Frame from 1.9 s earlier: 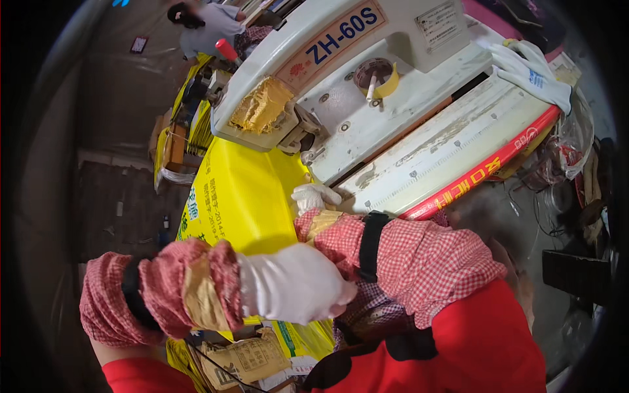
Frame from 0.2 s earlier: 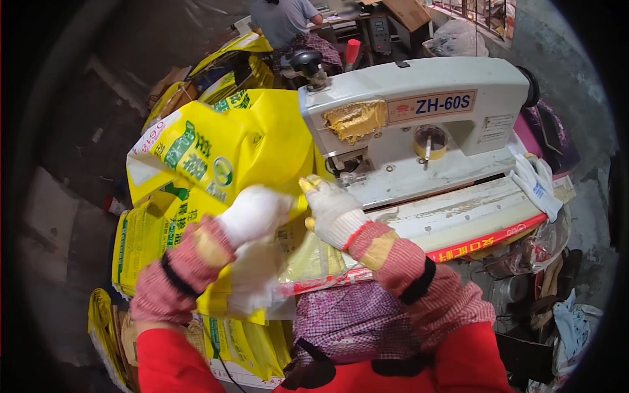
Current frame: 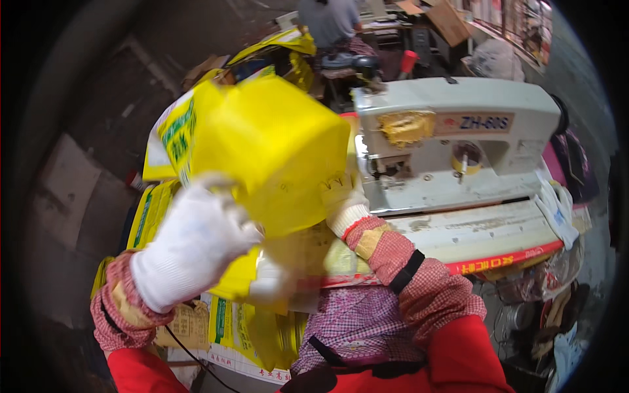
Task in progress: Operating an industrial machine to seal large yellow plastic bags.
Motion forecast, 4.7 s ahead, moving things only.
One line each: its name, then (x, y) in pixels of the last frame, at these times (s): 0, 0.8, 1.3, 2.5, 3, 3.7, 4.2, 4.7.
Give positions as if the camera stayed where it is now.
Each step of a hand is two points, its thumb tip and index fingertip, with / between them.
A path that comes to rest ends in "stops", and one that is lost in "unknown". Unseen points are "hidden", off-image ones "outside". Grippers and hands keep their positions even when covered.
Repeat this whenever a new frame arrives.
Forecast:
yellow printed plastic bag: (246, 147) (220, 138) (230, 231) (253, 248) (249, 254) (244, 252) (211, 268) (221, 255)
left hand: (243, 234)/(244, 234) (120, 171)/(119, 147) (175, 274)/(174, 266) (331, 175)/(324, 182) (258, 241)/(256, 228) (253, 348)/(236, 332) (235, 352)/(240, 337) (243, 349)/(257, 339)
right hand: (335, 189)/(333, 178) (371, 192)/(374, 189) (316, 323)/(307, 318) (304, 265)/(296, 260) (278, 247)/(269, 240) (286, 320)/(273, 312) (325, 291)/(315, 274) (343, 248)/(338, 223)

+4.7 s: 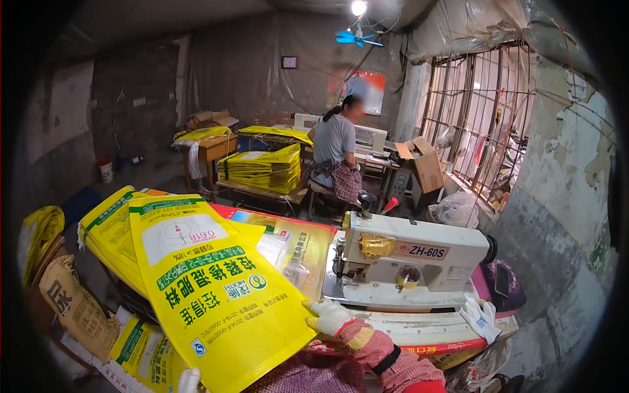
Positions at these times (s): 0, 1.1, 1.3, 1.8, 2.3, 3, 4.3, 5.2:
yellow printed plastic bag: (208, 283) (203, 291) (195, 295) (93, 321) (167, 365) (168, 357) (198, 365) (198, 365)
yellow printed plastic bag: (112, 231) (112, 231) (112, 231) (112, 231) (112, 231) (112, 231) (175, 252) (172, 250)
left hand: (192, 369)/(206, 367) (202, 381)/(207, 377) (182, 374)/(183, 371) (90, 387)/(88, 380) outside outside (237, 299)/(235, 298) (232, 295)/(227, 289)
right hand: (309, 320)/(308, 302) (314, 335)/(307, 316) (311, 340)/(302, 323) (182, 309)/(176, 307) (219, 336)/(218, 342) (243, 363)/(241, 366) (253, 347)/(244, 342) (238, 283)/(247, 289)

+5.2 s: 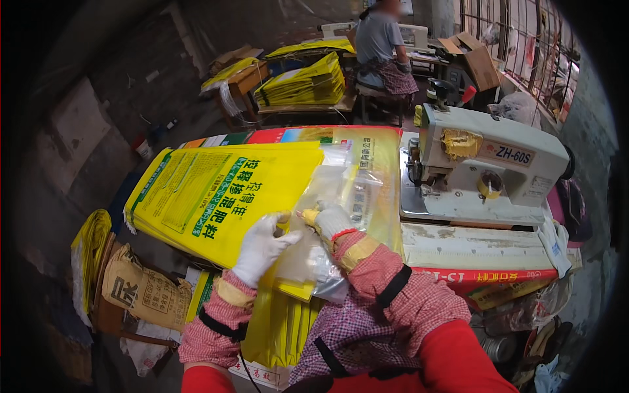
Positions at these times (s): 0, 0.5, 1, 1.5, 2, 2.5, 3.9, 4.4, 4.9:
yellow printed plastic bag: (221, 195) (218, 195) (221, 193) (213, 193) (204, 190) (224, 207) (255, 200) (296, 208) (295, 215)
left hand: (293, 231)/(286, 224) (263, 206)/(262, 212) (282, 221)/(280, 227) (265, 203)/(261, 207) (236, 201)/(231, 206) (289, 314)/(281, 307) (353, 77)/(350, 74) (375, 106)/(370, 105) (382, 115)/(375, 113)
right hand: (298, 212)/(310, 216) (299, 211)/(304, 217) (308, 199)/(306, 211) (290, 207)/(298, 209) (279, 217)/(275, 206) (325, 164)/(306, 162) (284, 311)/(283, 306) (396, 233)/(406, 216) (393, 232)/(399, 223)

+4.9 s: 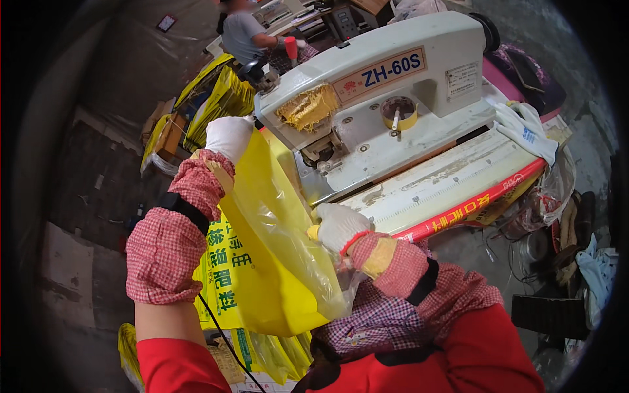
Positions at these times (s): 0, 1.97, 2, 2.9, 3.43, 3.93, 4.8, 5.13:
yellow printed plastic bag: (241, 251) (264, 259) (263, 261) (249, 230) (240, 198) (256, 185) (246, 191) (239, 207)
left hand: (244, 126)/(240, 127) (295, 158)/(297, 156) (292, 163)/(294, 161) (264, 131)/(268, 124) (344, 247)/(364, 218) (329, 226)/(324, 224) (331, 246)/(304, 239) (280, 305)/(266, 293)
right hand: (311, 230)/(321, 213) (365, 254)/(368, 243) (365, 254)/(368, 242) (324, 186)/(324, 184) (322, 187)/(316, 181) (322, 190)/(317, 189) (308, 182)/(310, 182) (314, 189)/(314, 190)

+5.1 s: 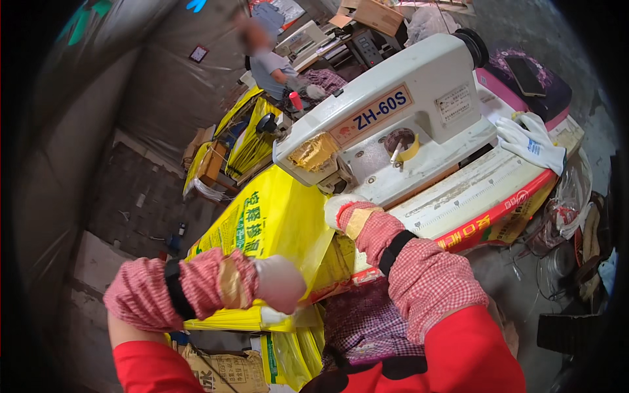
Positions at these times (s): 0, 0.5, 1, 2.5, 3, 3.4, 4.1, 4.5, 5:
yellow printed plastic bag: (265, 231) (273, 232) (268, 237) (276, 216) (266, 229) (270, 228) (283, 238) (276, 239) (278, 247)
left hand: (290, 310)/(281, 300) (313, 325)/(309, 315) (330, 321)/(330, 317) (300, 299)/(292, 296) (351, 308)/(345, 301) (356, 318)/(352, 311) (244, 236)/(244, 231) (259, 229)/(256, 216) (318, 240)/(299, 223)
right hand: (334, 216)/(335, 216) (315, 273)/(316, 268) (334, 235)/(340, 221) (329, 254)/(331, 246) (319, 252)/(328, 246) (316, 237)/(317, 235) (341, 227)/(334, 219) (314, 242)/(312, 236) (335, 250)/(341, 244)

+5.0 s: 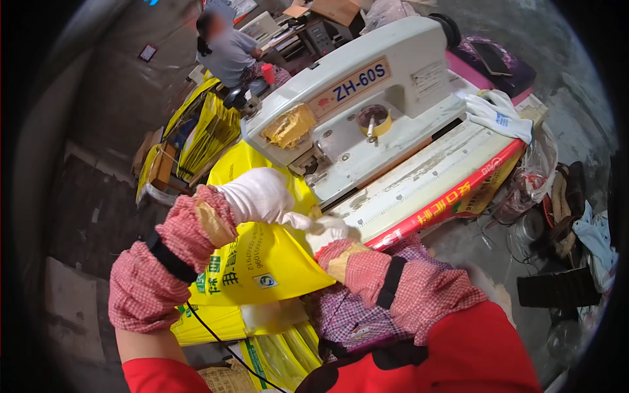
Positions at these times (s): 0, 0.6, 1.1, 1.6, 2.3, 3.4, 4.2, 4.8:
yellow printed plastic bag: (251, 241) (231, 192) (244, 207) (240, 203) (232, 237) (222, 202) (185, 242) (215, 254)
left hand: (299, 225)/(273, 210) (289, 214)/(284, 208) (269, 199)/(264, 193) (349, 254)/(338, 246) (302, 241)/(306, 229) (297, 225)/(292, 221) (178, 270)/(159, 248) (202, 304)/(202, 297)
right hand: (311, 236)/(315, 231) (295, 210)/(297, 211) (304, 219)/(307, 220) (325, 240)/(325, 233) (325, 261)/(321, 262) (309, 232)/(311, 231) (255, 252)/(265, 243) (311, 259)/(304, 248)

